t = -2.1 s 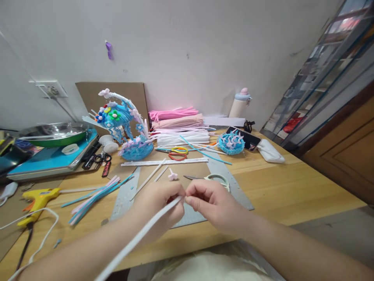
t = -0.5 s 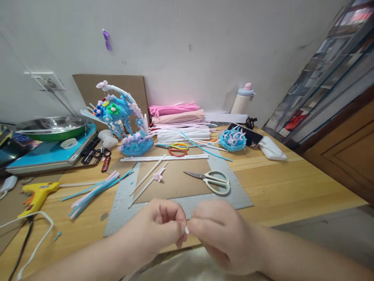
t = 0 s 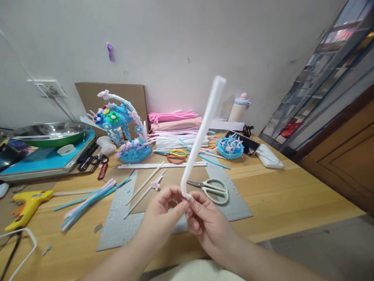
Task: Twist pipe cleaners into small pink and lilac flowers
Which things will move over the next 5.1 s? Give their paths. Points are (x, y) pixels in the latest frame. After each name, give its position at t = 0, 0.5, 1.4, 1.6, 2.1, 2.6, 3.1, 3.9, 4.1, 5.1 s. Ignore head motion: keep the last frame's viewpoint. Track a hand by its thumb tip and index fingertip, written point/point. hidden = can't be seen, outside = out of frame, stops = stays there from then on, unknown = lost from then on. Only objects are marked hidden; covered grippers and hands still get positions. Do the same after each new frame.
white pipe cleaner: (199, 140) (237, 193) (223, 177) (193, 173) (204, 158) (201, 165) (199, 167) (190, 166) (190, 165) (205, 148)
pale green scissors: (209, 188) (209, 188) (209, 188) (204, 185) (210, 198) (191, 207) (188, 206) (192, 207) (192, 206) (195, 208)
left hand: (188, 200)/(186, 195) (184, 192)/(184, 194) (189, 191)/(184, 198) (182, 186)/(178, 193) (177, 183)/(173, 188) (175, 188)/(170, 190) (175, 196)/(174, 195) (180, 193)/(176, 193) (180, 194)/(177, 193) (183, 193)/(177, 194)
right hand: (189, 196)/(188, 201) (188, 192)/(187, 194) (187, 191)/(188, 189) (204, 189)/(201, 184) (210, 203)/(208, 199) (189, 229)/(192, 210) (185, 218)/(190, 205) (191, 209)/(199, 211) (192, 210)/(199, 210) (193, 211)/(201, 213)

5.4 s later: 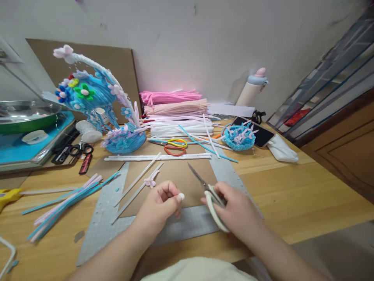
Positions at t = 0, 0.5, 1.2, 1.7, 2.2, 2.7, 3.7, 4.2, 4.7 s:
small white pipe cleaner coil: (181, 197) (189, 202) hidden hidden hidden (205, 217) (203, 218) (203, 218) (187, 196)
pale green scissors: (211, 195) (214, 182) stops
left hand: (186, 195)/(177, 199) (190, 201)/(187, 203) (176, 192)/(174, 194) (177, 195)/(174, 198) (182, 197)/(179, 200) (182, 197)/(179, 200) (146, 212)/(144, 213) unknown
right hand: (206, 199)/(215, 201) (208, 187)/(203, 181) (210, 213)/(211, 221) (208, 219)/(205, 223) (210, 230)/(201, 222) (211, 215)/(208, 221) (210, 215)/(206, 216) (211, 215)/(205, 219) (191, 196)/(193, 197)

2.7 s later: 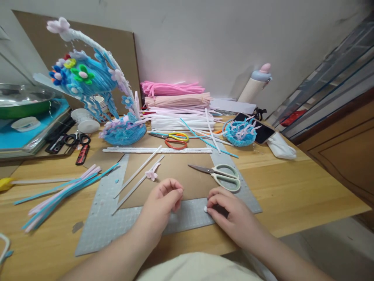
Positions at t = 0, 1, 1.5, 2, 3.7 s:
small white pipe cleaner coil: (206, 209) (203, 210) (204, 210) (189, 187) (193, 171)
bunch of blue and pale pink pipe cleaners: (64, 194) (64, 194) (64, 194) hidden (98, 238)
left hand: (185, 189)/(181, 191) (149, 202)/(147, 204) unknown
right hand: (212, 207)/(210, 213) (210, 207)/(206, 209) (211, 207)/(205, 211) (193, 188)/(196, 189) (191, 170)/(188, 174)

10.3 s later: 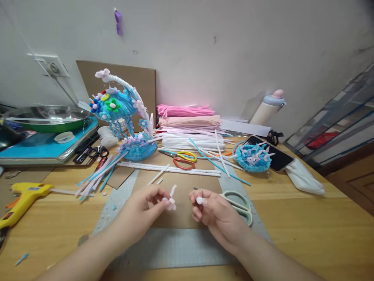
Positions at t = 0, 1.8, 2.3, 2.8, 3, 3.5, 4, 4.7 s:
small white pipe cleaner coil: (200, 201) (189, 210) (188, 211) (187, 212) (184, 210) (179, 215) (177, 220) (177, 221)
pale pink pipe cleaner flower: (170, 203) (183, 209) (183, 209) (183, 210) (179, 207) (177, 214) (176, 218) (175, 218)
right hand: (197, 201)/(197, 205) (194, 210)/(192, 212) (193, 211)/(190, 214) (193, 213)/(188, 215) (193, 213)/(188, 214) (184, 213)/(188, 221) (181, 218)/(184, 225) (179, 219)/(183, 225)

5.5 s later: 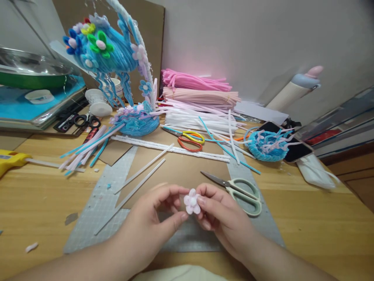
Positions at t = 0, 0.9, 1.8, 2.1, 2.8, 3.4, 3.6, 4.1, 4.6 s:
small white pipe cleaner coil: (193, 201) (194, 217) (193, 216) (193, 212) (188, 212) (189, 208) (188, 204) (196, 205) (200, 217)
pale pink pipe cleaner flower: (193, 201) (193, 217) (192, 216) (192, 212) (188, 210) (190, 208) (189, 204) (196, 205) (199, 217)
left hand: (187, 212)/(191, 196) (184, 216)/(187, 222) (182, 213)/(182, 215) (182, 208)/(188, 212) (184, 209)/(185, 215) (188, 207)/(190, 214) (189, 205)/(190, 208) (176, 198)/(180, 191) (184, 203)/(189, 210)
right hand: (196, 196)/(198, 203) (187, 221)/(190, 207) (193, 215)/(188, 211) (191, 211)/(191, 207) (186, 215)/(187, 207) (186, 207)/(186, 204) (189, 205)/(184, 197) (195, 207)/(188, 202) (202, 217)/(192, 211)

